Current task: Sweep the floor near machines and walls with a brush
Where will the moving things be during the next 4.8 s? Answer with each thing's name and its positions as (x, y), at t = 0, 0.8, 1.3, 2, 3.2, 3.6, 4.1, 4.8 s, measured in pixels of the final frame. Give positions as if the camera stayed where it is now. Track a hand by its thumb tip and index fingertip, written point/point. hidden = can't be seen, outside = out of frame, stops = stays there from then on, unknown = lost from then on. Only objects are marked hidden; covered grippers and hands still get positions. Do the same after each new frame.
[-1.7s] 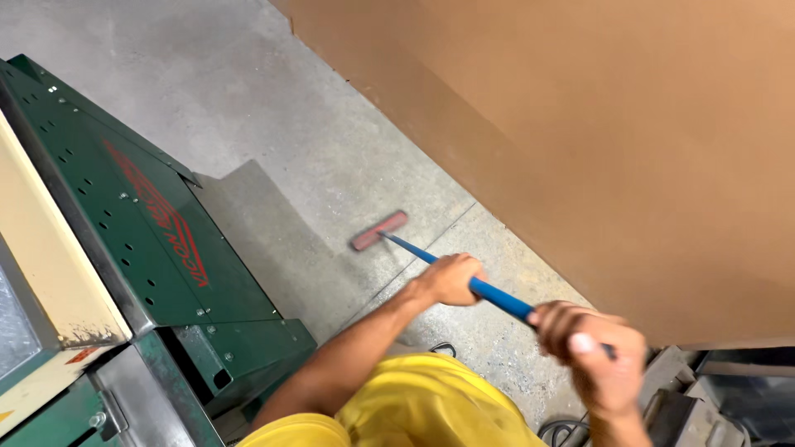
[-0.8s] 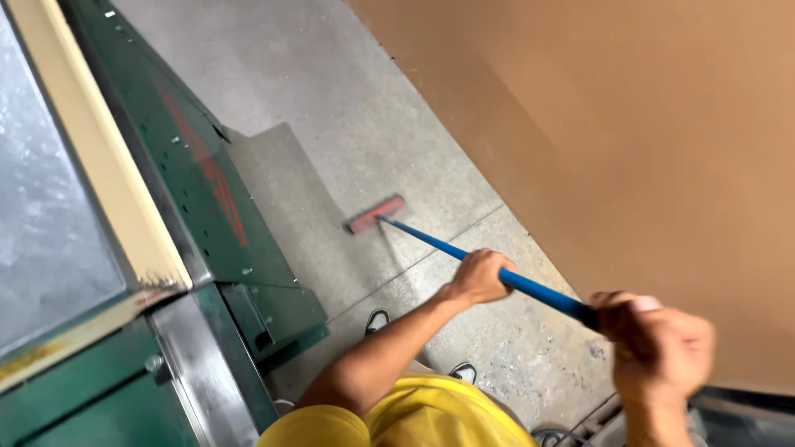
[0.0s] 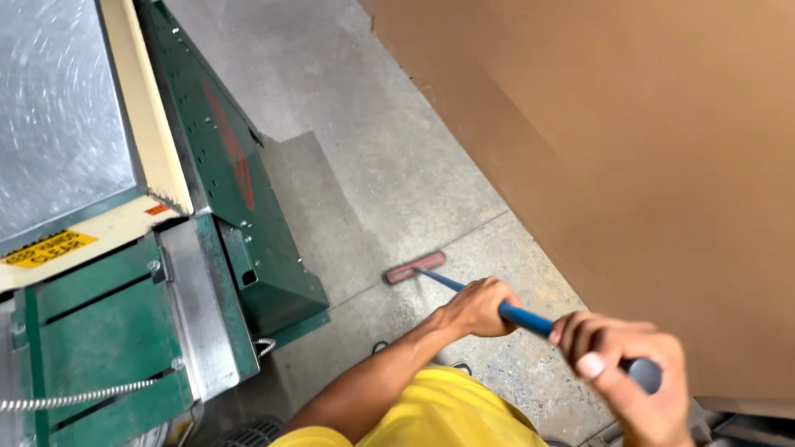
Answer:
red brush with long blue handle: (455, 286) (367, 262) (482, 415) (514, 348) outside outside outside outside
left hand: (506, 319)/(497, 326) (423, 291)/(415, 300) (557, 425)/(547, 435) (527, 386)/(528, 389) outside outside outside outside
right hand: (580, 361)/(605, 392) (422, 329)/(428, 358) outside outside outside outside outside outside

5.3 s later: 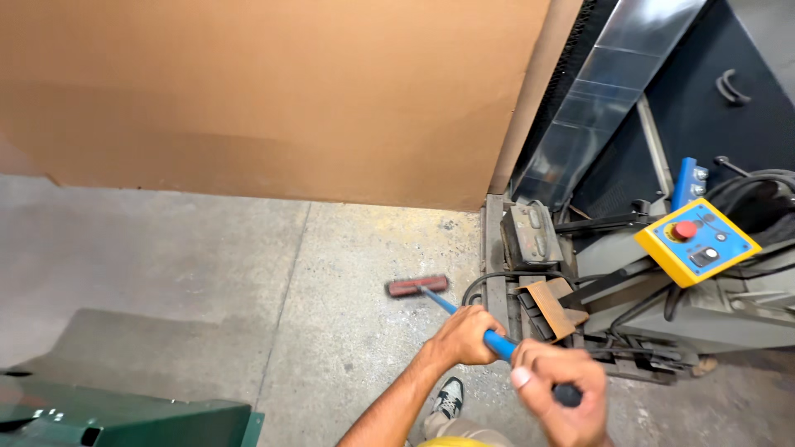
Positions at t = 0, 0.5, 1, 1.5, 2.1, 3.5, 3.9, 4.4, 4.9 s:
red brush with long blue handle: (451, 309) (448, 302) (489, 359) outside (368, 445) outside outside outside outside
left hand: (494, 349)/(482, 350) (480, 340)/(467, 338) (543, 369)/(524, 386) (553, 416)/(537, 429) (418, 414)/(414, 433) outside outside outside outside
right hand: (511, 371)/(542, 406) (452, 381)/(475, 404) (560, 405)/outside outside outside outside outside outside outside

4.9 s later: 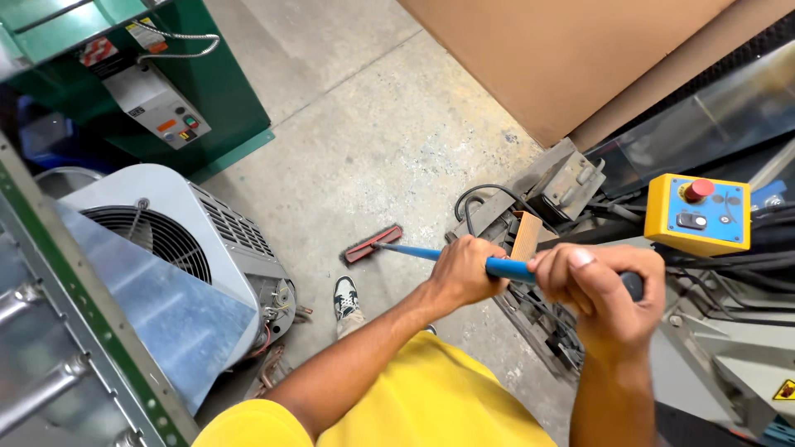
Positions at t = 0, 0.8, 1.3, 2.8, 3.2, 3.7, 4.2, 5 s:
red brush with long blue handle: (431, 255) (423, 253) (426, 305) (453, 379) outside outside outside outside
left hand: (496, 274)/(488, 280) (436, 289)/(436, 290) (472, 330)/(465, 335) (465, 402)/(452, 401) outside outside outside outside
right hand: (577, 257)/(598, 305) (454, 344)/(469, 363) (491, 390)/(513, 439) outside outside outside outside outside

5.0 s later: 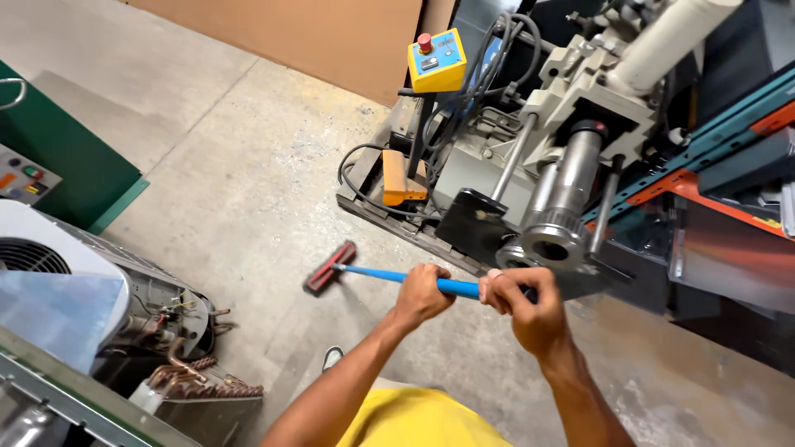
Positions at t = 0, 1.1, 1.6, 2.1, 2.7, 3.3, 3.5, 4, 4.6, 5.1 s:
red brush with long blue handle: (395, 277) (352, 278) (397, 310) (503, 372) (443, 394) (390, 396) (450, 416) outside outside outside
left hand: (452, 294)/(452, 286) (405, 313)/(394, 321) (446, 329)/(438, 338) (546, 361)/(537, 375) (501, 411)/(494, 409) (436, 400)/(428, 404) (494, 407)/(489, 405) outside outside outside
right hand: (485, 272)/(503, 316) (437, 338)/(436, 369) (501, 349)/(513, 381) (656, 385)/(690, 439) outside outside outside outside outside outside

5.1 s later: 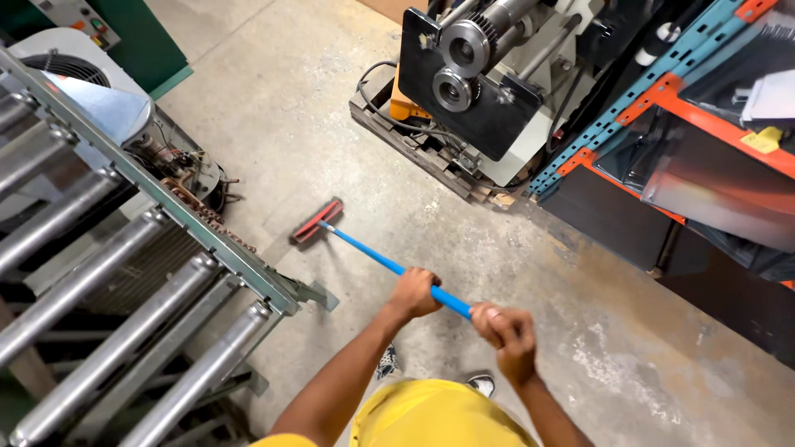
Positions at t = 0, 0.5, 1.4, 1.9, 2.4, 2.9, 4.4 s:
red brush with long blue handle: (390, 264) (567, 318) (487, 268) (592, 303) (712, 372) (599, 299) outside
left hand: (437, 298)/(433, 298) (625, 334)/(617, 340) (503, 314)/(500, 313) (639, 337)/(639, 340) (727, 404)/(716, 401) (591, 337)/(589, 336) outside
right hand: (491, 311)/(503, 347) outside (592, 346)/(597, 376) outside outside (743, 403)/(743, 426) outside

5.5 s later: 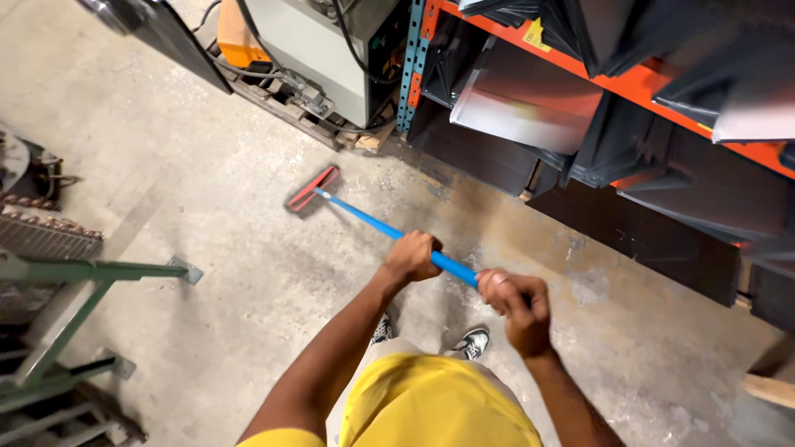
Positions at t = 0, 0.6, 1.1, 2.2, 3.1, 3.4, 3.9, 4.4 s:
red brush with long blue handle: (389, 231) (548, 312) (504, 279) (683, 362) (568, 279) (597, 285) (765, 364) outside
left hand: (435, 265)/(433, 263) (585, 320)/(563, 330) (534, 301)/(517, 302) (725, 373)/(720, 377) (588, 316)/(585, 316) (625, 321)/(618, 322) outside outside
right hand: (495, 278)/(511, 319) (770, 420)/outside (653, 395)/(648, 413) outside (740, 377)/(745, 411) outside outside outside

